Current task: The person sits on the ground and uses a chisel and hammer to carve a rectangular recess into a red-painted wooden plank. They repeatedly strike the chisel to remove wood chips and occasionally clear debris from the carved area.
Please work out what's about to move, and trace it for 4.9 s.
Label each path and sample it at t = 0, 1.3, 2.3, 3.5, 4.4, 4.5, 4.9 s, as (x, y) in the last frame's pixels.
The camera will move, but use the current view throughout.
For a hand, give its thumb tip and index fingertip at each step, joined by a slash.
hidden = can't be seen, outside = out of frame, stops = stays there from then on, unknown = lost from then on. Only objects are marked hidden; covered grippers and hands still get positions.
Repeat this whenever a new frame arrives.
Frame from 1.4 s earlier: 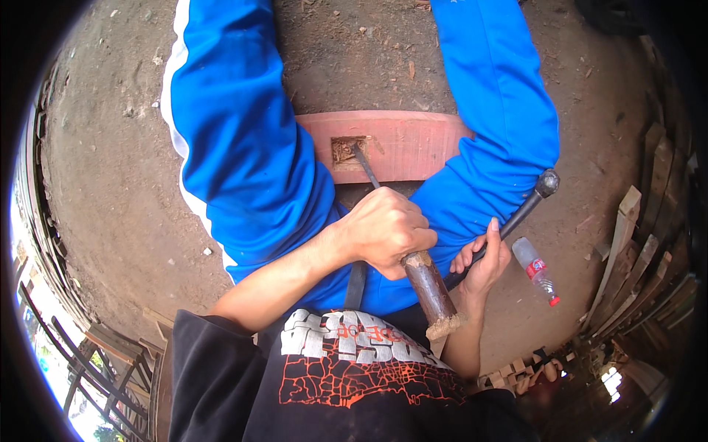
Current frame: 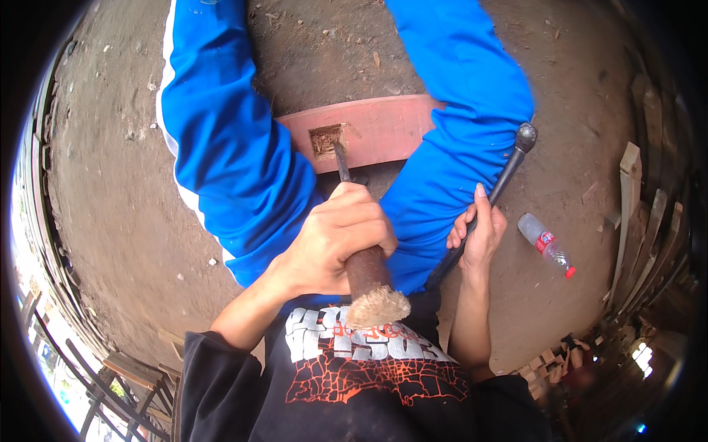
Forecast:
wooden-handled chisel: (358, 234) (362, 230) (340, 232) (344, 232) (341, 227) (342, 225) (347, 225)
ball-peen hammer: (489, 201) (491, 199) (493, 200) hidden (492, 200) (493, 200) (511, 212)
left hand: (382, 271)/(380, 253) (371, 277)/(372, 272) (372, 250)/(355, 230) (352, 251)/(356, 231) (353, 224)/(346, 199) (354, 221)/(349, 198) (366, 198)/(359, 187)

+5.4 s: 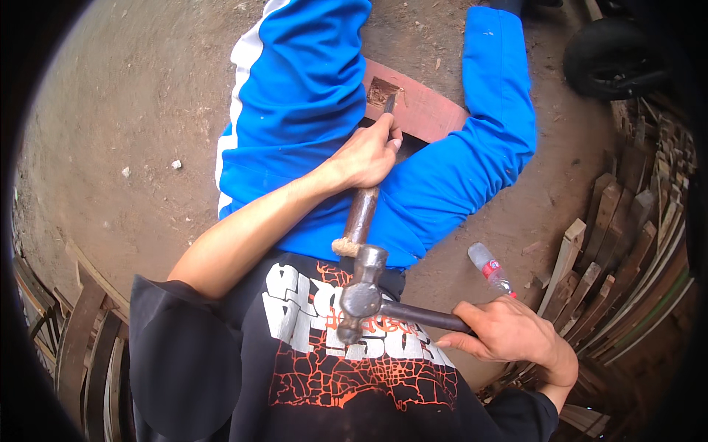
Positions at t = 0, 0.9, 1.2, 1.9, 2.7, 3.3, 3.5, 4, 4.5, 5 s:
wooden-handled chisel: (370, 179) (374, 154) (374, 156) (383, 151) (399, 196) (418, 185) (429, 182) (430, 189) (425, 237) (457, 234)
ball-peen hammer: (420, 316) (391, 300) (394, 300) (425, 245) (453, 222) (441, 195) (448, 188) (449, 196) (448, 244) (477, 243)
red-painted wooden plank: (418, 108) (418, 108) (418, 108) (418, 108) (418, 108) (419, 105) (394, 102) (396, 78) (441, 90) (439, 111)
left hand: (398, 139)/(392, 137) (398, 126)/(398, 126) (399, 126)/(399, 126) (401, 126)/(401, 126) (444, 184)/(427, 163) (392, 129)/(397, 84) (355, 113)/(391, 68) (366, 112)/(367, 57) (439, 124)/(404, 116) (426, 127)/(402, 95)
right hand: (444, 345)/(470, 327) (403, 348)/(432, 334) (412, 347)/(443, 327) (441, 288)/(480, 279) (457, 246)/(437, 250) (418, 227)/(424, 213) (437, 220)/(429, 207) (437, 222)/(422, 203) (428, 285)/(426, 256) (462, 292)/(455, 258)

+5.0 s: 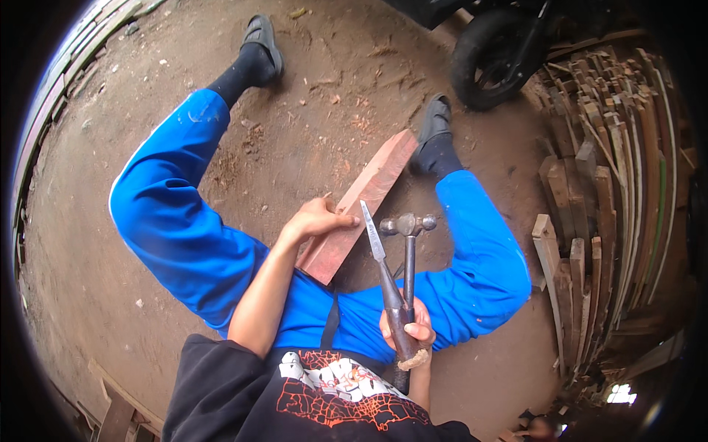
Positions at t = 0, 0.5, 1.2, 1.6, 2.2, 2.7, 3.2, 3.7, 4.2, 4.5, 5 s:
wooden-handled chisel: (389, 287) (393, 279) (393, 274) (389, 275) (376, 274) (373, 270) (375, 268) (373, 267) (370, 273) stops
ball-peen hammer: (408, 287) (409, 271) (408, 264) (404, 266) (395, 264) (391, 261) (395, 260) (393, 261) (389, 270) stops
red-painted wooden plank: (361, 201) (358, 192) (343, 163) (343, 156) (319, 134) (320, 129) (328, 142) (320, 142) (322, 158) (329, 168) (336, 160)
left hand: (352, 219)/(331, 200) (333, 251)/(312, 203) (329, 205)/(313, 160) (330, 189)/(309, 156) (277, 136)/(293, 145) (286, 143)/(309, 152) (292, 161)/(301, 171) (339, 145)/(331, 101) (350, 145)/(321, 97) (348, 158)/(327, 114) (336, 199)/(343, 189)
right hand: (409, 327)/(399, 305) (419, 321)/(390, 292) (417, 311)/(389, 284) (411, 308)/(396, 291) (396, 312)/(393, 296) (391, 310)/(389, 295) (390, 303)/(390, 291) (386, 301)/(388, 290) (379, 305)/(380, 294) (378, 298)/(381, 290) (377, 300)/(379, 289)

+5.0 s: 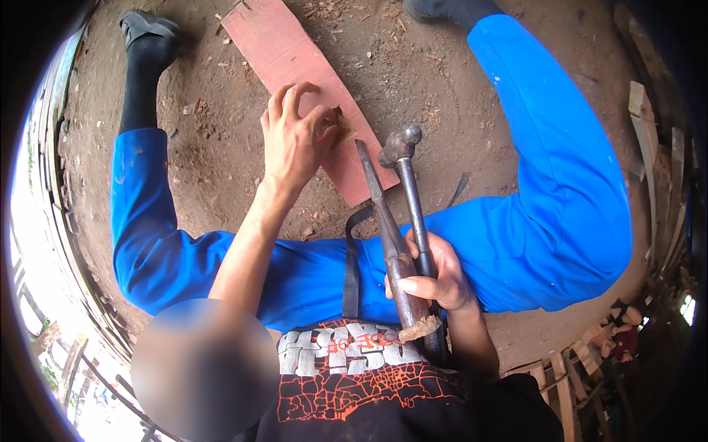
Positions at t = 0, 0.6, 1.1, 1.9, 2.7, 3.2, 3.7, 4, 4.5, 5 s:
wooden-handled chisel: (392, 238) (396, 239) (401, 238) (409, 244) (407, 266) (378, 195) (316, 159) (318, 158) (345, 238) (389, 250)
ball-peen hammer: (418, 227) (420, 225) (426, 232) (436, 235) (431, 246) (463, 215) (453, 213) (450, 215) (448, 211) (515, 301)
red-painted wooden plank: (303, 80) (303, 80) (317, 90) (304, 167) (301, 199) stops
left hand: (330, 129)/(330, 113) (327, 135)/(332, 107) (313, 115)/(343, 72) (321, 188)/(299, 144) (392, 235)/(398, 193) (376, 203)/(374, 176) (369, 181)/(374, 169) (362, 174)/(367, 156) (369, 209)/(377, 195) (394, 237)/(406, 216)
right hand: (404, 286)/(414, 255) (409, 282)/(412, 253) (416, 279)/(417, 245) (425, 293)/(431, 254) (421, 300)/(431, 265) (452, 225)/(451, 218) (444, 223)/(438, 219) (440, 223)/(434, 215) (436, 218)/(432, 211) (495, 346)/(471, 325)

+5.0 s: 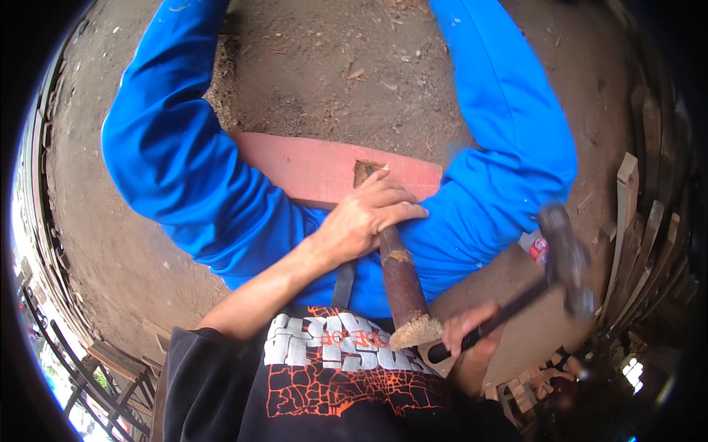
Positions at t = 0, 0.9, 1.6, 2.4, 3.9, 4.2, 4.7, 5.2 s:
wooden-handled chisel: (392, 243) (428, 220) (448, 237) (431, 248) (452, 188) (461, 190) (465, 183) (466, 179)
ball-peen hammer: (511, 309) (481, 401) (535, 318) (525, 296) (573, 373) (563, 343) (577, 312) (592, 311)
left hand: (400, 231)/(418, 213) (426, 208)/(425, 206) (443, 251)/(449, 228) (455, 260)/(432, 249) (456, 199)/(459, 179) (458, 202)/(463, 185) (471, 194)/(465, 184) (469, 189)/(468, 181)
right hand: (490, 350)/(464, 329) (466, 416)/(461, 403) (514, 355)/(497, 326) (498, 333)/(491, 312) (588, 392)/(541, 378) (582, 366)/(531, 375) (581, 333)/(540, 359) (610, 313)/(563, 354)

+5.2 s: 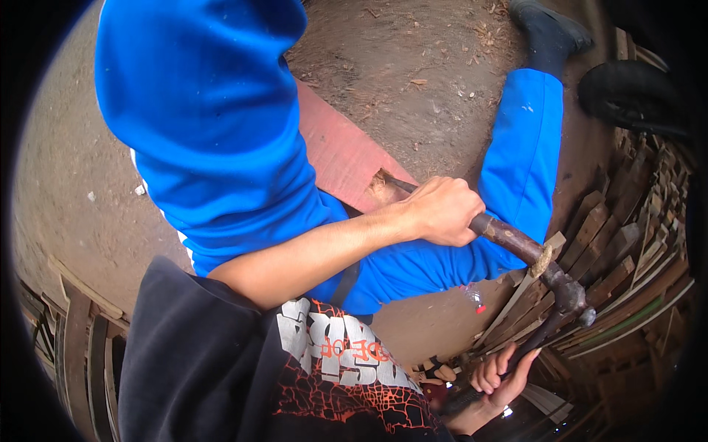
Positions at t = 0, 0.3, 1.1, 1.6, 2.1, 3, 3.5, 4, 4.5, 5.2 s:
wooden-handled chisel: (465, 217) (465, 175) (429, 238) (411, 239) (402, 259) (372, 256) (374, 250) (362, 244) (361, 242) (374, 229)
ball-peen hammer: (531, 343) (544, 340) (479, 286) (450, 265) (453, 241) (455, 234) (454, 233) (453, 231) (455, 232) (446, 247)
left hand: (465, 226)/(464, 218) (467, 194)/(469, 188) (429, 251)/(434, 240) (421, 246)/(415, 237) (413, 268)/(406, 259) (392, 252)/(388, 252) (387, 243)/(395, 237) (360, 232)/(393, 228) (362, 224)/(393, 224) (383, 221)/(403, 210)
right hand: (543, 347)/(506, 367) (566, 339)/(529, 353) (480, 305)/(445, 301) (459, 276)/(420, 282) (462, 248)/(429, 261) (465, 239)/(435, 259) (462, 238)/(434, 260) (461, 237)/(433, 259) (462, 237)/(434, 258) (456, 260)/(423, 272)

